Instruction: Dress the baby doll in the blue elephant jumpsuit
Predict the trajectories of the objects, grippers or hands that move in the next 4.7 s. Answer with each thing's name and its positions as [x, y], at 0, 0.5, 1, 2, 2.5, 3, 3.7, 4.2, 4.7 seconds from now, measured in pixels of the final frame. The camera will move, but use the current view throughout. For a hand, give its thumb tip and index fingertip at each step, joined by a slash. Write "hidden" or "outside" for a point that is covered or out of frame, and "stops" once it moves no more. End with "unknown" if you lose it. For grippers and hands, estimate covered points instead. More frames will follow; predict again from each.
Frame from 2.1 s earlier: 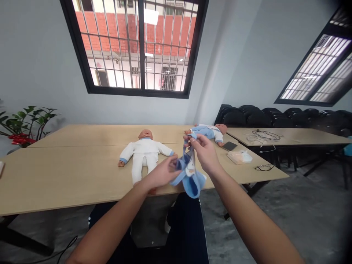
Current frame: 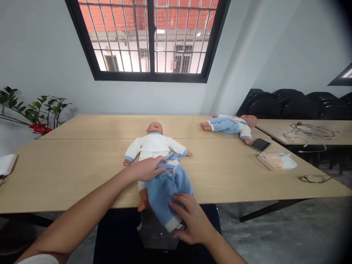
blue elephant jumpsuit: [168, 188] [161, 195] [155, 196] [167, 189] [167, 187] [173, 229] [133, 243] [136, 220] [127, 209]
left hand: [165, 170]/[167, 163] [159, 173]/[156, 166] [153, 199]/[136, 197] [164, 197]/[162, 197] [172, 223]/[174, 197] [154, 216]/[166, 209] [112, 242]/[129, 230] [123, 197]/[128, 193] [116, 190]/[109, 187]
right hand: [172, 228]/[169, 202] [180, 217]/[171, 212] [174, 206]/[167, 190] [179, 200]/[182, 181] [169, 213]/[170, 185] [170, 208]/[176, 211] [131, 189]/[141, 164] [130, 173]/[130, 178] [128, 174]/[135, 172]

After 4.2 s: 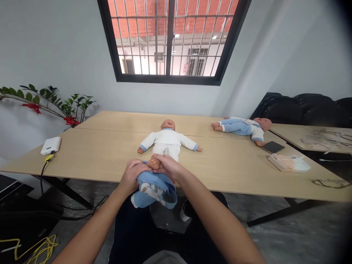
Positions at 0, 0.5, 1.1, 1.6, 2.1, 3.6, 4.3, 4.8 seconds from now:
blue elephant jumpsuit: [156, 190] [148, 183] [144, 183] [143, 181] [146, 178] [160, 161] [164, 151] [163, 156]
baby doll in white outfit: [167, 142] [167, 142] [168, 140] [167, 135] stops
left hand: [146, 172]/[150, 169] [141, 167]/[134, 164] [137, 171]/[133, 164] [140, 180]/[131, 175] unknown
right hand: [152, 155]/[152, 159] [150, 156]/[154, 156] [147, 163]/[150, 161] [146, 164]/[150, 161] [150, 163]/[151, 164] [164, 138]/[163, 142] [153, 165]/[155, 163] [152, 179]/[147, 176]

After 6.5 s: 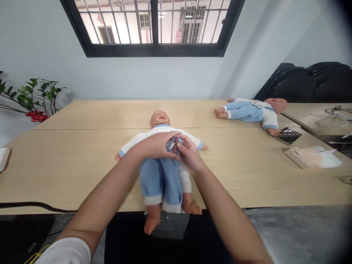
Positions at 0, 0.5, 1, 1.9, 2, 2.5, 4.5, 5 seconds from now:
blue elephant jumpsuit: [161, 175] [160, 176] [159, 178] [160, 174] [158, 174] [162, 170] [173, 193] [178, 186]
baby doll in white outfit: [161, 141] [161, 141] [161, 141] [161, 141] [161, 141] [161, 141] [165, 148] [165, 143]
left hand: [176, 156]/[180, 136] [170, 160]/[169, 160] [169, 160]/[167, 160] unknown
right hand: [177, 144]/[176, 137] [175, 148]/[172, 139] [175, 149]/[170, 146] [171, 166]/[170, 161] [169, 171]/[169, 165] [175, 154]/[171, 152] [193, 149]/[193, 141] [185, 155]/[195, 143]

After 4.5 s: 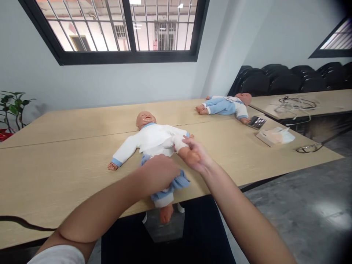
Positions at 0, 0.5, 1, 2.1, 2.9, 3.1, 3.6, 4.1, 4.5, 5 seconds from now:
blue elephant jumpsuit: [168, 185] [171, 177] [170, 173] [167, 176] [177, 165] [172, 150] [175, 158] [176, 159] [173, 155] [175, 161]
baby doll in white outfit: [155, 144] [154, 140] [155, 135] [157, 137] stops
left hand: [166, 180]/[167, 184] [170, 165]/[173, 159] [174, 148]/[171, 154] [180, 156]/[184, 155] [194, 159]/[192, 152] [199, 161]/[199, 151] [174, 141]/[170, 142] [160, 152]/[154, 157] [152, 146]/[156, 151] unknown
right hand: [181, 140]/[180, 134] [174, 147]/[182, 137] [176, 150]/[173, 145] [188, 146]/[175, 146] [191, 134]/[190, 135] [205, 164]/[199, 150] [206, 167]/[208, 164] [207, 175]/[207, 172] [181, 182]/[182, 166] [184, 180]/[184, 163]

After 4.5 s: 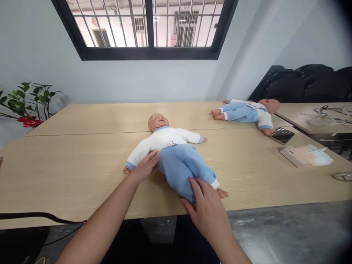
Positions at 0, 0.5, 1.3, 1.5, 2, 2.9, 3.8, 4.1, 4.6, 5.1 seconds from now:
blue elephant jumpsuit: [183, 166] [184, 171] [169, 170] [166, 173] [167, 175] [174, 173] [167, 181] [168, 180] [166, 184] [166, 185]
right hand: [188, 196]/[191, 179] [192, 193]/[194, 175] [166, 205]/[168, 183] [168, 171]/[167, 165] [138, 153]/[135, 151] [151, 143]/[143, 138] [159, 150]/[150, 151] [159, 152]/[149, 149] [150, 158]/[152, 159] [154, 153]/[153, 154]

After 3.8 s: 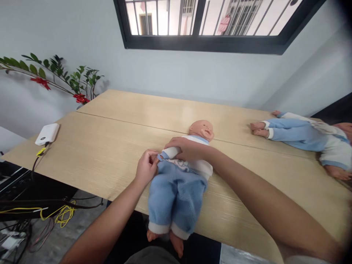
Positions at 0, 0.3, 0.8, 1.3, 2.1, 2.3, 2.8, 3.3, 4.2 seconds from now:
left hand: [158, 157]/[157, 154] [158, 157]/[161, 156] [159, 158]/[160, 157] [160, 161]/[162, 159] [162, 161]/[163, 157] [161, 157]/[161, 156] [160, 157]/[155, 157] [165, 168]/[167, 162] [160, 165]/[166, 160]
right hand: [176, 156]/[167, 155] [176, 158]/[166, 153] [166, 163]/[168, 164] [171, 159]/[169, 160] [169, 155]/[169, 156] [163, 156]/[167, 160] [163, 152]/[165, 156] [162, 156]/[170, 161] [178, 143]/[178, 140]

